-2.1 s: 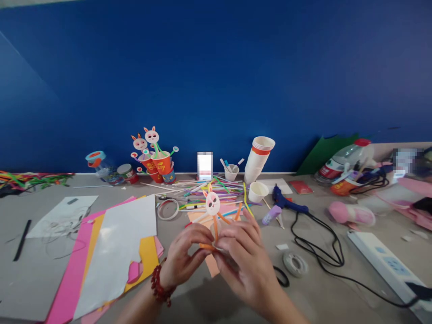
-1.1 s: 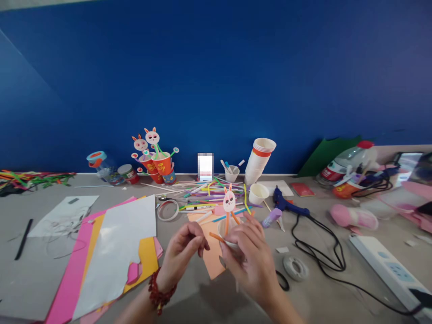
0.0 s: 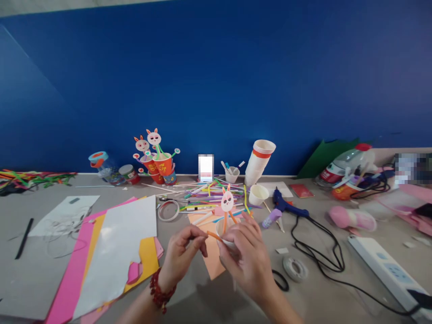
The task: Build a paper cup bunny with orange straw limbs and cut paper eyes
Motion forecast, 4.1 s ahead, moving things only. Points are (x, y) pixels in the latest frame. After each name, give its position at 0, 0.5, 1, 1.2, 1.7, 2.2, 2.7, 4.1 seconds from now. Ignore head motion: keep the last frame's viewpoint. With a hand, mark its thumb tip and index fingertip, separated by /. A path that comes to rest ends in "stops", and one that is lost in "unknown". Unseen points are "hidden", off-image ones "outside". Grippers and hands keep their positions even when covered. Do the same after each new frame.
white paper cup bunny with orange straw limbs: (229, 240) (227, 248) (224, 254) (224, 254) (226, 253) (225, 252) (225, 250) (214, 233)
left hand: (203, 235)/(206, 240) (212, 249)/(217, 244) (214, 258)/(215, 257) (216, 260)/(216, 259) (213, 256)/(216, 253) (213, 255)/(214, 252) (209, 252)/(212, 248) (193, 232)/(199, 231)
right hand: (225, 241)/(224, 246) (222, 248)/(219, 256) (223, 256)/(218, 266) (224, 258)/(218, 268) (224, 254)/(219, 259) (223, 252)/(218, 254) (220, 258)/(219, 248) (269, 253)/(268, 276)

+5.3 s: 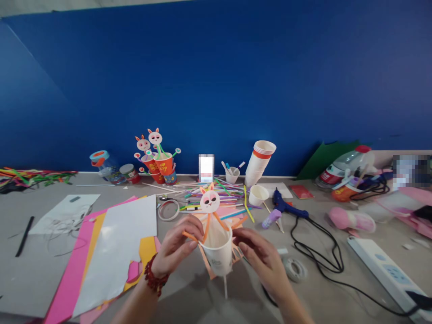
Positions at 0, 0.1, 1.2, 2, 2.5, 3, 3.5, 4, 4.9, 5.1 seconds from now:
white paper cup bunny with orange straw limbs: (218, 248) (219, 249) (202, 240) (207, 241) (205, 242) (209, 248) (209, 262) (213, 267) (201, 244) (202, 244)
left hand: (195, 242)/(201, 243) (195, 243)/(201, 243) (181, 226)/(183, 227) (188, 225)/(191, 225) (188, 227)/(190, 227) (191, 234)/(193, 233) (193, 242)/(196, 241) (198, 244)/(201, 244) (184, 227)/(186, 227) (187, 227)/(188, 227)
right hand: (241, 243)/(234, 234) (237, 246)/(230, 236) (274, 252)/(270, 250) (265, 258)/(260, 259) (264, 273)/(260, 274) (246, 255)/(241, 255) (231, 255)/(228, 241) (233, 259)/(228, 252) (277, 238)/(271, 232) (300, 212)/(294, 200)

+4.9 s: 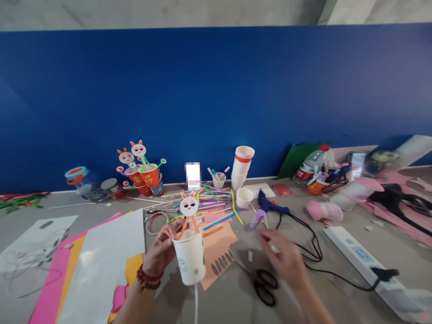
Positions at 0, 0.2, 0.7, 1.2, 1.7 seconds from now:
white paper cup bunny with orange straw limbs: (190, 254) (192, 253) (193, 251) (193, 252) (197, 261)
blue hot glue gun: (270, 206) (270, 206) (274, 198) (293, 188) (297, 215)
left hand: (172, 238)/(174, 239) (175, 238)/(176, 238) (175, 236)/(178, 235) (175, 237)/(177, 237) (177, 245)/(181, 245)
right hand: (262, 236)/(257, 232) (281, 208)/(275, 198) (274, 201)/(270, 199) (292, 186)/(290, 197) (293, 227)/(284, 230)

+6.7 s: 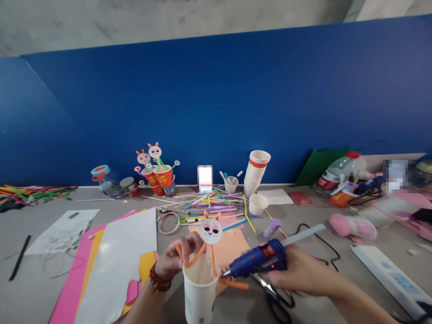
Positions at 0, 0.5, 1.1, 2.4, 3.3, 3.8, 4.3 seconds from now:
white paper cup bunny with orange straw limbs: (201, 290) (201, 289) (201, 291) hidden (201, 290) (198, 285) (203, 279)
blue hot glue gun: (260, 259) (262, 261) (262, 261) (260, 261) (262, 260) (263, 260) (316, 204)
left hand: (189, 253)/(200, 244) (182, 265)/(186, 264) (179, 265)/(185, 263) unknown
right hand: (261, 275)/(248, 268) (268, 277)/(257, 271) (267, 275)/(258, 268) (264, 277)/(253, 270) (265, 278)/(262, 275) (262, 275)/(257, 269) (303, 207)/(301, 215)

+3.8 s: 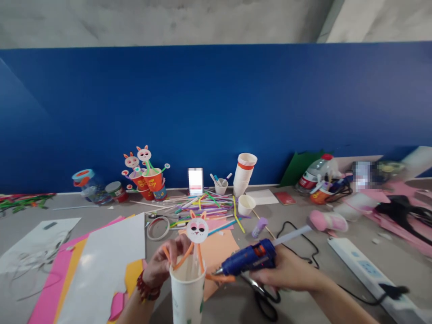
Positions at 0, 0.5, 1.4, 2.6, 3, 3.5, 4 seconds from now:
white paper cup bunny with orange straw limbs: (188, 290) (193, 283) (196, 282) (210, 289) (211, 290) (212, 298) (212, 301)
blue hot glue gun: (250, 258) (297, 202) hidden (270, 211) stops
left hand: (170, 265)/(174, 266) (176, 260)/(178, 262) (177, 260)/(180, 261) (188, 271)/(192, 271) (189, 272)/(193, 273) (192, 278)/(194, 278) (195, 275)/(197, 275)
right hand: (250, 274)/(245, 268) (286, 206)/(285, 214) unknown

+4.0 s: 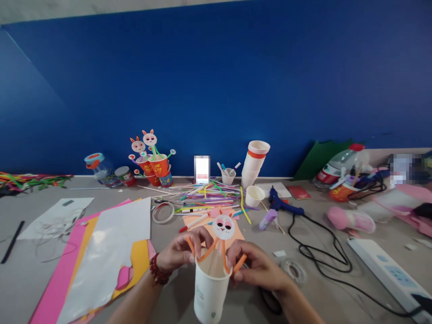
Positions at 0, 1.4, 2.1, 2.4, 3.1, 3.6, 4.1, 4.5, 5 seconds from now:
white paper cup bunny with orange straw limbs: (211, 285) (208, 266) (207, 267) (207, 268) (206, 267) (206, 268) (207, 270) stops
left hand: (195, 258)/(198, 259) (204, 267)/(209, 230) (210, 287)/(210, 239) (207, 288)/(209, 240) (204, 282)/(213, 235) (205, 287)/(213, 243) (205, 291)/(213, 244) stops
right hand: (233, 278)/(231, 268) (225, 262)/(225, 259) (225, 261)/(224, 259) (225, 263)/(223, 260) (224, 265)/(221, 263) (224, 266)/(222, 266) (223, 268)/(225, 268) stops

